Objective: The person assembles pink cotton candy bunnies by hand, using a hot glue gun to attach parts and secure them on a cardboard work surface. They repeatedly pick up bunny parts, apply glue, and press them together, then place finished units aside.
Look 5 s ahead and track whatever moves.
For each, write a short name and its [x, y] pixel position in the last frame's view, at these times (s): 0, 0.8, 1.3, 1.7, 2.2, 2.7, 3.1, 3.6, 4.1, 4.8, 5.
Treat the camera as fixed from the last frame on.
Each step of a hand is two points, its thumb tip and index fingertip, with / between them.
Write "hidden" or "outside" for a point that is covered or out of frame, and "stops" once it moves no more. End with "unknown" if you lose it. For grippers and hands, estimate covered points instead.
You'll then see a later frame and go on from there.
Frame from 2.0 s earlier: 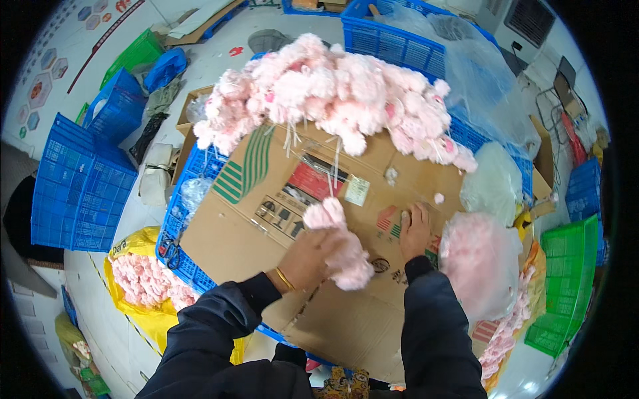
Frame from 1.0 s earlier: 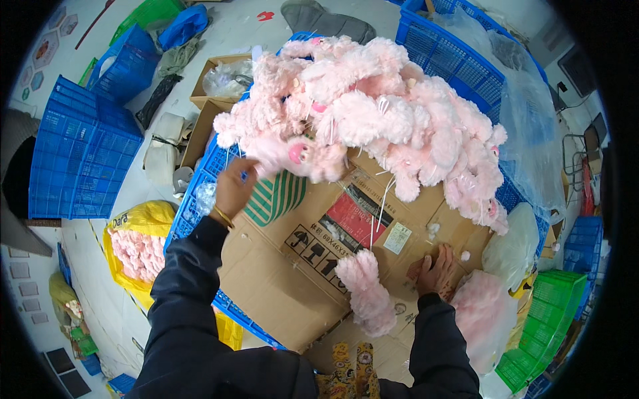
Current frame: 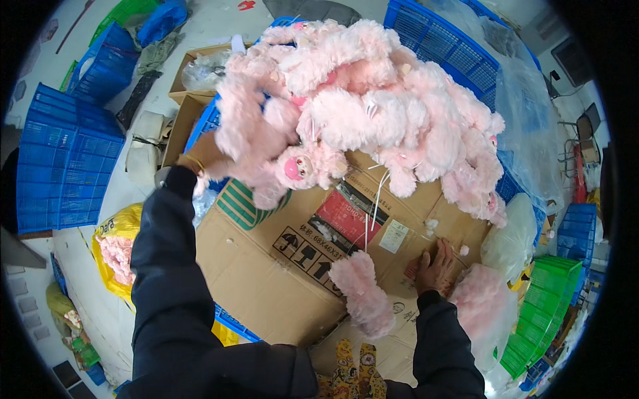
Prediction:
pink plush bunny: [362, 294] [362, 294] [362, 294] [362, 294] [362, 294] [362, 294] [362, 294] [399, 329] [424, 353] [423, 359] [422, 360]
pink plush bunny: hidden [284, 291] [284, 291] [284, 291] [259, 310] [248, 326] [306, 334] [351, 341] [407, 373] stops
pink plush bunny: hidden [310, 238] [310, 238] [310, 238] [310, 238] [291, 291] [341, 336] [373, 343] [421, 375] stops
pink plush bunny: hidden [364, 252] [364, 252] [364, 252] [364, 252] [364, 252] [364, 252] [364, 252] [364, 252] [364, 292] [354, 309]
pink plush bunny: [298, 170] [408, 239] stops
bunch of pink plush bunnies: hidden [324, 97] [322, 134] [335, 207] [337, 240] stops
left hand: [234, 161]/[236, 141] [333, 126]/[296, 104] [320, 187]/[306, 178] [330, 249]/[316, 220] [258, 304]/[229, 285] [253, 321]/[227, 303] [312, 341]/[284, 324] [349, 349]/[342, 331] [370, 317]/[381, 303] [376, 323]/[375, 293] [369, 339]/[358, 315]
right hand: [427, 253]/[439, 241] [424, 254]/[437, 241] [422, 247]/[437, 235] [431, 242]/[435, 230] [417, 320]/[425, 307] [316, 297]/[314, 291] [351, 353]/[367, 340] [390, 352]/[414, 336] [412, 367]/[434, 363] [416, 366]/[435, 357] [419, 366]/[436, 356]

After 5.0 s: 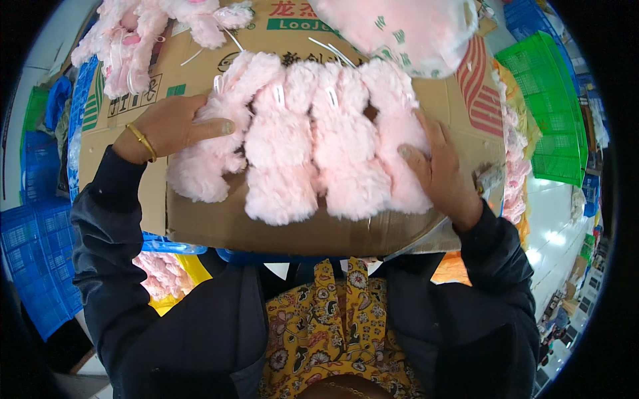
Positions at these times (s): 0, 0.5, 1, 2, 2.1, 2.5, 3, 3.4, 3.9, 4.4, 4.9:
pink plush bunny: [399, 135] [465, 162] stops
pink plush bunny: [220, 128] [235, 136] [228, 121] [310, 131] [307, 136] [315, 153] [304, 150] [314, 154] stops
hot glue gun: [487, 181] [481, 185] [476, 188] [513, 213] [524, 241] [415, 294] [324, 222] [375, 249] [344, 276] [335, 268] [335, 267]
left hand: [229, 130]/[203, 114] [229, 127]/[219, 115] [188, 139]/[192, 129] [282, 159]/[279, 133] [273, 166]/[275, 145] [287, 195]/[284, 172] [289, 197]/[290, 178] stops
right hand: [405, 151]/[417, 113] [459, 174]/[475, 151] [463, 192]/[476, 179] [505, 210]/[496, 189] [519, 238]/[507, 206] [412, 277]/[395, 246] [313, 214]/[334, 191] [351, 236]/[361, 219] [358, 264]/[361, 243] [355, 254]/[355, 237] [358, 250]/[356, 239]

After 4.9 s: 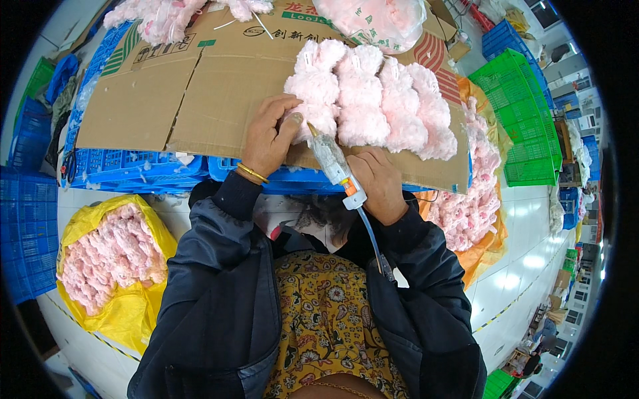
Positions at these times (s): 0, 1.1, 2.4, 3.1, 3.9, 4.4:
hot glue gun: [333, 165] [392, 176] [380, 169] [376, 168] [408, 183] [410, 174]
left hand: [295, 120]/[297, 105] [287, 117]/[289, 104] [342, 146]/[352, 123] [341, 146]/[352, 123] [338, 147]/[346, 123] [334, 148]/[343, 123]
right hand: [349, 178]/[348, 160] [385, 190]/[397, 173] [388, 183]/[394, 164] [387, 183]/[391, 169] [407, 198]/[417, 177] [410, 189]/[419, 172]

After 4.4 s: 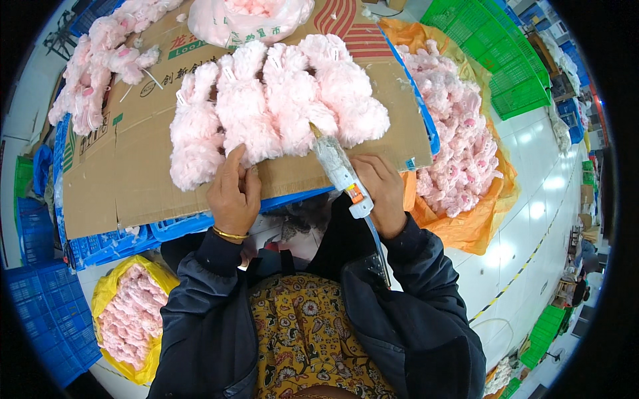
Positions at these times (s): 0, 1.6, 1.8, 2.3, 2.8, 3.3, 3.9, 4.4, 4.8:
hot glue gun: [340, 170] [375, 176] [384, 173] [402, 177] [412, 175] [389, 167] [384, 167] [384, 169] [418, 148]
left hand: [248, 173]/[241, 147] [247, 170]/[237, 147] [246, 170]/[236, 148] [262, 177]/[255, 156] [355, 150]/[355, 113] [347, 159]/[345, 116] stops
right hand: [348, 187]/[351, 164] [372, 193]/[379, 169] [379, 190]/[387, 167] [382, 182]/[398, 167] [390, 182]/[405, 169] [385, 183]/[391, 163] [384, 183]/[390, 164] [387, 182]/[393, 169] [410, 160]/[420, 150]

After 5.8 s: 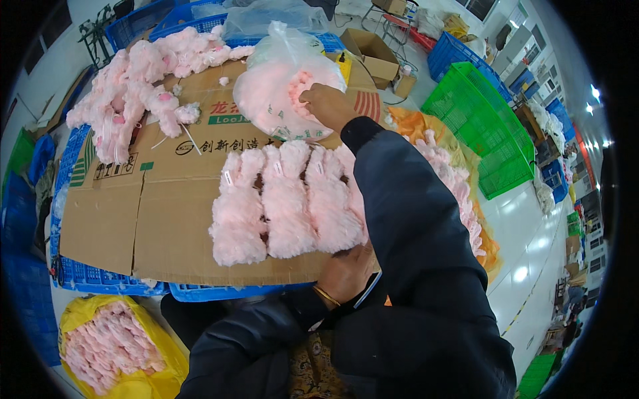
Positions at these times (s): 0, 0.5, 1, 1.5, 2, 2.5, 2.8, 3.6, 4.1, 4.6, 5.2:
small pink pom-pom tail: hidden hidden [344, 222] [294, 275] [274, 273] [259, 271] [252, 241] [239, 244] [238, 244] hidden hidden
left hand: [372, 263]/[372, 235] [374, 264]/[377, 231] [319, 265]/[310, 243] [283, 269]/[292, 264] [266, 269]/[274, 270] [246, 271]/[255, 272] [223, 260]/[226, 254] [228, 255]/[221, 241] [244, 253]/[228, 232] [247, 253]/[234, 235] [244, 232]/[231, 226]
right hand: [307, 104]/[306, 102] [312, 98]/[317, 98] [347, 224]/[348, 217] [301, 286]/[301, 273] [280, 282]/[277, 274] [259, 275]/[258, 268] [256, 246]/[256, 237] [246, 246]/[245, 239] [244, 244]/[242, 238] [248, 243]/[249, 241] [252, 238]/[249, 236]

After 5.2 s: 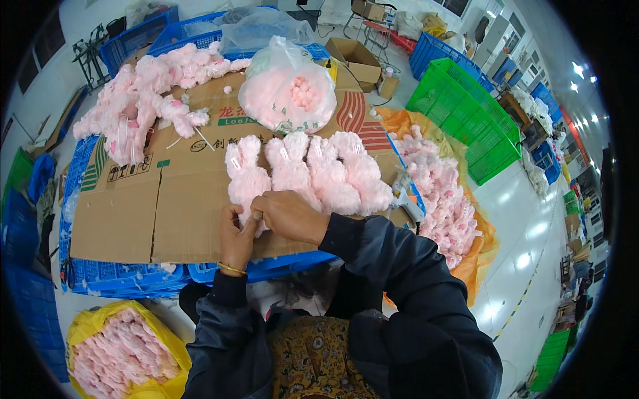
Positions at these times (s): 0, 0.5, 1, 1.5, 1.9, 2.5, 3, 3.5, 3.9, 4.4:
pink plush bunny: [249, 182] [250, 186] [251, 188] [248, 187] [240, 191] [245, 195] stops
small pink pom-pom tail: hidden hidden hidden [321, 117] [331, 196] [317, 241] [311, 245] [309, 250] [320, 225] [307, 203]
left hand: [256, 214]/[244, 210] [254, 223]/[243, 216] [257, 228]/[246, 221] [251, 219]/[239, 214] [237, 225]/[230, 223] [277, 240]/[273, 224] [300, 243]/[305, 239] [303, 248]/[306, 245] [301, 232]/[301, 226] [297, 227]/[288, 208]
right hand: [265, 215]/[262, 214] [310, 105]/[311, 103] [304, 92]/[307, 92] [329, 113]/[325, 114] [343, 193]/[336, 190] [330, 239]/[326, 233] [318, 252]/[313, 241] [321, 253]/[319, 244] [325, 228]/[327, 219] [316, 203]/[313, 194]

